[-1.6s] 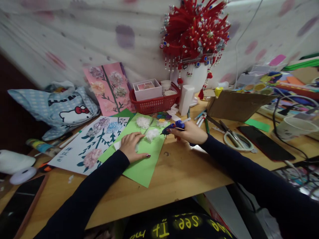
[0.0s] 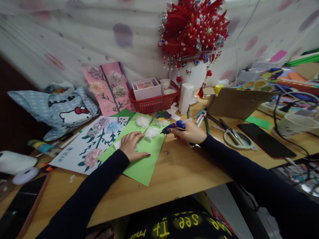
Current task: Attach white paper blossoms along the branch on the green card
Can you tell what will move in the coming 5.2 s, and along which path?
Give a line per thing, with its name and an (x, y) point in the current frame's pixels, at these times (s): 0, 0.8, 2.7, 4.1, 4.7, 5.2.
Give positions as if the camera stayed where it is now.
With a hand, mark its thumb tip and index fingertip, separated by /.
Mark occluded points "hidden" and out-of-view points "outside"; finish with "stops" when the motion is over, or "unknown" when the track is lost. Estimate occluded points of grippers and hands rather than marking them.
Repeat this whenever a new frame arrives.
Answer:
blue hot glue gun: (175, 127) (176, 132) (186, 149) (205, 133) (201, 131) (201, 131)
wooden craft stick: hidden hidden (204, 152) (221, 139) (244, 136) (228, 154)
white tissue paper piece: hidden hidden (143, 146) (146, 151) (146, 152) (152, 135)
left hand: (148, 154)/(144, 136) (149, 155)/(144, 136) (142, 144)/(142, 144) (145, 148)/(143, 149) (146, 148)/(143, 149) (152, 141)/(151, 140)
right hand: (170, 130)/(176, 136) (170, 137)/(178, 138) (193, 162)/(185, 157) (209, 143)/(220, 143) (221, 147)/(234, 141) (223, 142)/(193, 143)

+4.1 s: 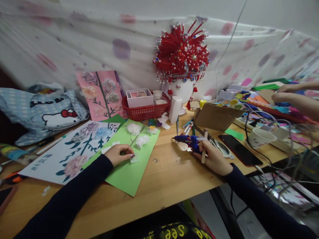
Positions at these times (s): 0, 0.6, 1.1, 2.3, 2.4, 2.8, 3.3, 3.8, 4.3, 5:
wooden craft stick: (204, 147) (221, 145) (207, 160) (154, 145) (154, 144) (152, 144) (149, 133) (165, 131) (166, 129) (163, 134)
white tissue paper piece: (135, 159) (135, 159) (142, 142) hidden hidden hidden hidden hidden hidden hidden
layered white tissue square: hidden hidden hidden (117, 144) (117, 144) (117, 144) (117, 144) (117, 144) (117, 145) (127, 141)
left hand: (135, 155)/(132, 156) (135, 155)/(133, 156) (142, 147)/(141, 147) (140, 159)/(137, 139) (140, 159)/(138, 140) (140, 159)/(137, 138) (140, 159)/(136, 137) (121, 133)/(122, 128) (116, 143)/(113, 144) (128, 136)/(122, 135)
right hand: (194, 151)/(203, 151) (204, 155)/(214, 150) (203, 150)/(179, 150) (145, 139)/(146, 147) (144, 139)/(145, 147) (142, 138)/(145, 146) (142, 122)/(145, 138) (159, 123)/(156, 130) (160, 125)/(158, 125) (149, 136)/(160, 138)

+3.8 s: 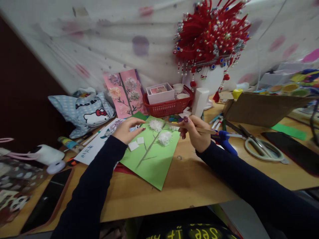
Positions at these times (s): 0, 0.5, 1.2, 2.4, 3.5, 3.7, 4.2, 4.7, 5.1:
wooden craft stick: (192, 128) (192, 126) (189, 132) (181, 150) (179, 150) (180, 146) (181, 142) (198, 132) (190, 136)
layered white tissue square: (141, 140) (140, 141) (151, 137) (165, 152) (165, 149) (161, 144) (148, 159) stops
thin white tissue petal: hidden hidden hidden hidden hidden hidden (161, 139) (160, 141) (171, 140)
left hand: (145, 130)/(145, 125) (140, 139)/(137, 140) (151, 133)/(146, 132) (172, 157)/(160, 153) (167, 147)/(162, 151) (159, 140)/(155, 145) (159, 141)/(157, 143) (160, 141)/(154, 141) (173, 138)/(169, 140)
right hand: (185, 119)/(181, 128) (186, 121)/(182, 121) (174, 134)/(186, 136) (169, 149)/(169, 154) (168, 151)/(167, 153) (170, 147)/(170, 150) (173, 145)/(172, 148) (204, 120)/(182, 129) (191, 126)/(182, 140)

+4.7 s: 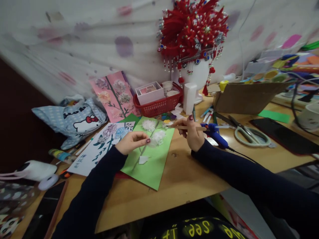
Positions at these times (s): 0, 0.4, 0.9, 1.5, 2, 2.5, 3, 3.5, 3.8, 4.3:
wooden craft stick: (187, 127) (181, 133) (175, 135) (172, 136) (172, 135) (182, 132) (180, 137) (178, 135) (173, 142) (174, 146)
layered white tissue square: (144, 159) (144, 159) (144, 159) (144, 159) (144, 159) (144, 159) (154, 151) (158, 140) (159, 139) (163, 146)
thin white tissue petal: (152, 141) (165, 139) (162, 137) hidden hidden hidden hidden hidden hidden hidden
left hand: (151, 141)/(147, 142) (166, 136)/(162, 139) (160, 137)/(159, 136) (156, 155)/(150, 140) (156, 156)/(150, 141) (140, 150)/(139, 152) (153, 148)/(150, 149) (158, 144)/(151, 139) (157, 139)/(154, 135) (166, 148)/(162, 141)
right hand: (191, 116)/(173, 127) (180, 122)/(174, 137) (170, 127)/(168, 139) (165, 129)/(166, 140) (166, 125)/(166, 138) (182, 120)/(176, 136) (177, 127)/(174, 139) (174, 132)/(168, 134) (164, 141)/(165, 149) (163, 146)/(164, 152)

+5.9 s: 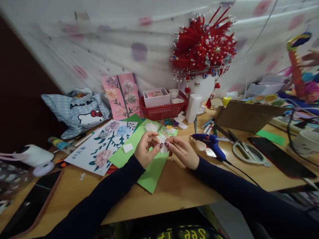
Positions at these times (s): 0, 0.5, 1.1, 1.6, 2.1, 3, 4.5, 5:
layered white tissue square: (163, 147) (164, 147) (164, 145) (164, 151) (165, 151) (162, 146) (159, 167) (159, 167)
left hand: (164, 145)/(158, 137) (165, 148)/(157, 146) (165, 148)/(156, 148) (163, 152)/(158, 153) (163, 151)/(159, 155) (161, 147)/(157, 142) (158, 143)/(157, 144) (159, 148)/(159, 149)
right hand: (166, 144)/(167, 148) (168, 146)/(171, 152) (170, 142)/(171, 147) (166, 153)/(171, 155) (167, 152)/(167, 153) (168, 149)/(165, 151) (169, 140)/(165, 143) (175, 140)/(173, 150)

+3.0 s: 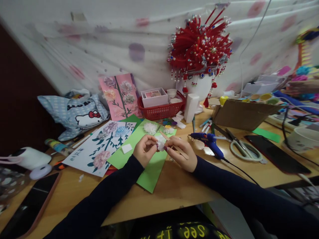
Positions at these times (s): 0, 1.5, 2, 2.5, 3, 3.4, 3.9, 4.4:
layered white tissue square: (161, 145) (158, 167) stops
thin white tissue petal: hidden (159, 141) (159, 146) (155, 148) hidden hidden hidden hidden
left hand: (160, 147)/(156, 142) (157, 143)/(156, 144) (158, 148)/(158, 149) (150, 148)/(151, 144) (155, 157)/(151, 149) stops
right hand: (166, 148)/(164, 150) (168, 140)/(164, 143) (174, 139)/(172, 150) (169, 140)/(169, 149) (165, 142)/(169, 150) (165, 140)/(168, 148) (167, 139)/(168, 147) (164, 139)/(172, 148)

